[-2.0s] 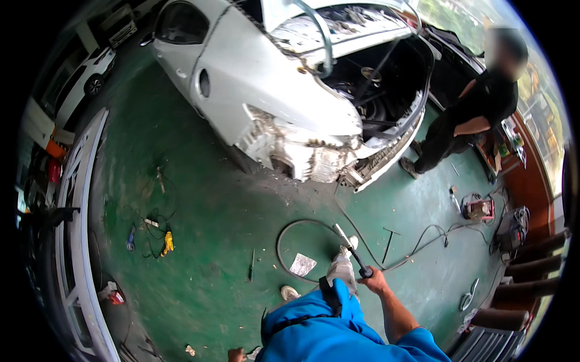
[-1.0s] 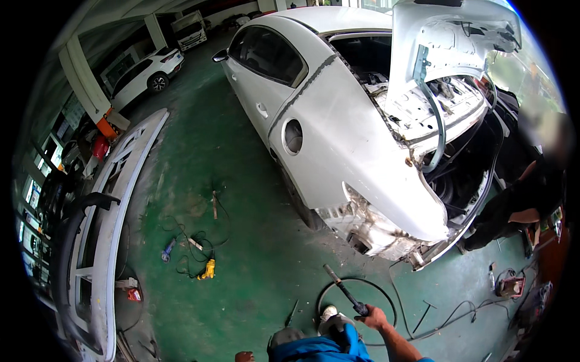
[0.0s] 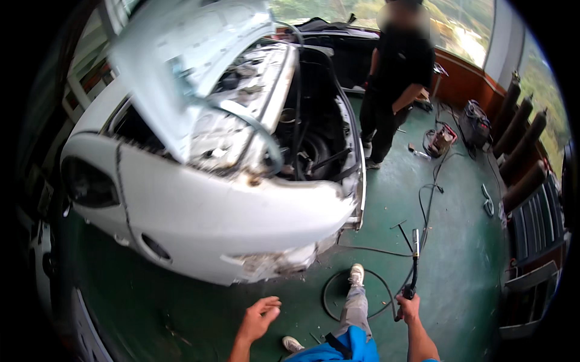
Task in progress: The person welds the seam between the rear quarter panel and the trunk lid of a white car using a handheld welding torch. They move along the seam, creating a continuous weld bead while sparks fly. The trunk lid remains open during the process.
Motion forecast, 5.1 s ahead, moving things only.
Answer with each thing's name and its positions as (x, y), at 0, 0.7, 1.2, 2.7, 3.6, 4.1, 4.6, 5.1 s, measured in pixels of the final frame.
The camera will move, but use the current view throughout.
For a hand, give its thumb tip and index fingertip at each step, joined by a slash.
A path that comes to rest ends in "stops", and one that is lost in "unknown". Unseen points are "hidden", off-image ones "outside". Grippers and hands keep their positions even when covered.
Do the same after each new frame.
welding torch: (415, 265) (410, 248) (424, 275) (380, 254) (325, 299) (315, 317) (306, 312) (327, 318)
steel-handled body hammer: hidden (294, 238) (294, 238) (258, 286) (175, 323) (169, 304) (163, 275) (159, 228)
left hand: (278, 312)/(278, 303) (318, 168)/(311, 168) (269, 268)/(272, 265) (274, 298)/(277, 293) (180, 323)/(180, 322) (179, 326)/(179, 328) (140, 312)/(141, 311) (115, 259)/(112, 253)
right hand: (398, 297)/(403, 295) (412, 268)/(415, 264) (423, 290)/(424, 287) (394, 288)/(396, 284) (348, 323)/(350, 313) (325, 344)/(336, 333) (313, 351)/(325, 342) (329, 342)/(341, 337)

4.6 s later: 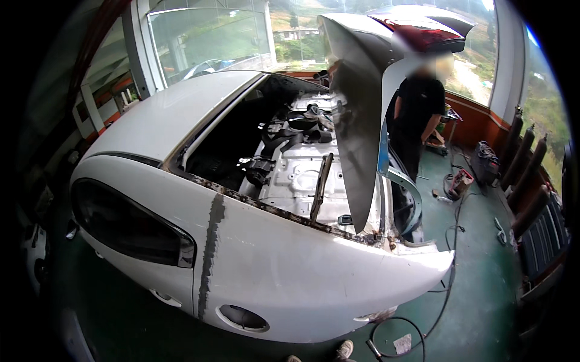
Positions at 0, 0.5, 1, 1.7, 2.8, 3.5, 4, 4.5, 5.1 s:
welding torch: (374, 352) (393, 353) (396, 352) (394, 355) (397, 332) (392, 350) (391, 353) (399, 344) (398, 339)
steel-handled body hammer: (321, 356) (361, 309) (386, 206) (366, 193) hidden (336, 169) stops
locking pliers: (321, 188) (321, 188) hidden hidden (322, 193) (308, 205) hidden hidden (292, 195)
left hand: outside outside (384, 239)/(386, 236) (379, 219)/(372, 205) (340, 149)/(326, 158) (327, 153)/(319, 157) (327, 146)/(318, 151) (315, 134)/(304, 139) (305, 128)/(291, 128)

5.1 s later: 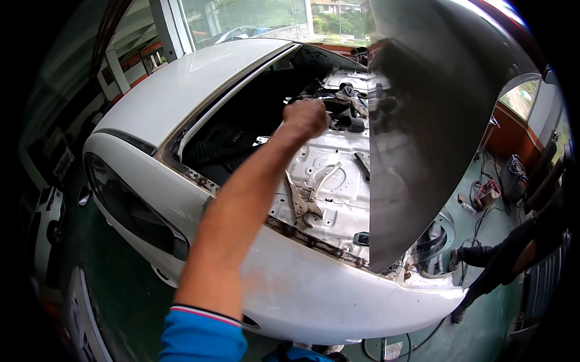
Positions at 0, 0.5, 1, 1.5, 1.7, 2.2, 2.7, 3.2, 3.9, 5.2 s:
welding torch: (383, 351) hidden hidden hidden (380, 355) outside (362, 307) (307, 262) (292, 251) (317, 256)
left hand: (326, 119)/(309, 116) (186, 199)/(186, 187) (212, 232)/(203, 212) (218, 208)/(214, 193) (217, 192)/(216, 184) (213, 182)/(213, 177) (244, 338)/(245, 333) (287, 316)/(294, 301) (297, 285)/(290, 272) (287, 270)/(291, 247)
right hand: outside outside outside outside outside outside outside/(366, 344) outside/(326, 356) outside/(331, 325) (348, 346)/(356, 315)

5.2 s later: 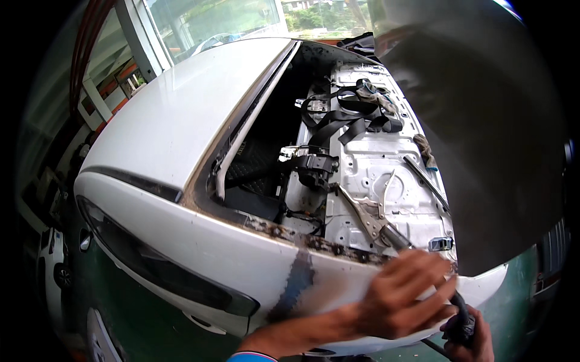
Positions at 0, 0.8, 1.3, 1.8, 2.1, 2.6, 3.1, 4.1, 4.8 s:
welding torch: (430, 274) (476, 330) (504, 352) (450, 289) (438, 291) (432, 306) (409, 293) (417, 314) (364, 359)
left hand: (445, 304)/(442, 280) (282, 181)/(265, 175) (278, 183)/(273, 176) (270, 193)/(260, 202) (278, 218)/(264, 229) (282, 243)/(269, 241) (282, 253)/(274, 243) (278, 252)/(277, 241) (477, 341)/(421, 361)
right hand: (454, 342)/(458, 314) outside unknown

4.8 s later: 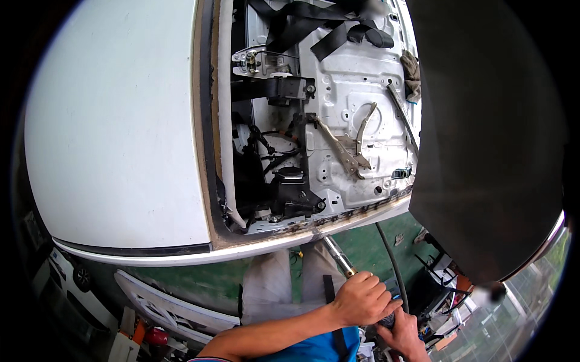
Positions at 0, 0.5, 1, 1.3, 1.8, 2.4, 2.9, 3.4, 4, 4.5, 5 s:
left hand: (395, 300)/(378, 301) (395, 292)/(374, 297) (392, 292)/(372, 296) (392, 291)/(373, 296) (391, 291)/(372, 296) (391, 292)/(371, 296) (391, 290)/(371, 296) (391, 290)/(370, 296) (392, 287)/(372, 293) stops
right hand: (376, 327)/(390, 311) (374, 325)/(389, 304) (373, 325)/(388, 306) (374, 326)/(389, 305) (377, 325)/(390, 303) (377, 325)/(389, 304) (378, 325)/(390, 304) (379, 326)/(391, 304) (378, 322)/(392, 303) (381, 323)/(394, 300) (384, 325)/(397, 303)

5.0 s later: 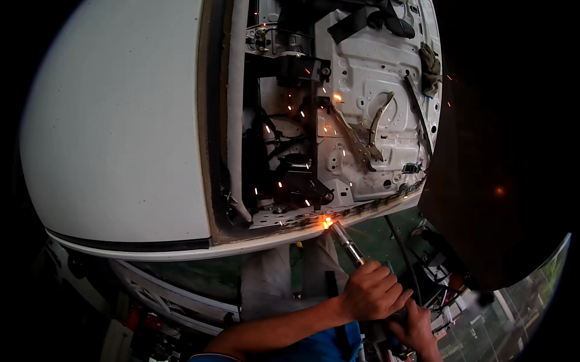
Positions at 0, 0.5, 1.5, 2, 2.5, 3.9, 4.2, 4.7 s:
welding torch: (364, 269) (364, 268) (362, 265) (363, 264) (364, 268) (354, 268) stops
left hand: (407, 288)/(387, 294) (406, 287)/(388, 293) (405, 283)/(387, 289) (404, 282)/(389, 287) (406, 288)/(388, 293) (395, 290)/(373, 296) (393, 290)/(373, 296) (390, 295)/(369, 299)
right hand: (388, 324)/(402, 302) (388, 322)/(401, 301) (389, 319)/(402, 298) (391, 319)/(402, 295) (387, 320)/(401, 303) (366, 320)/(384, 299) (364, 321)/(383, 299) (361, 320)/(380, 301)

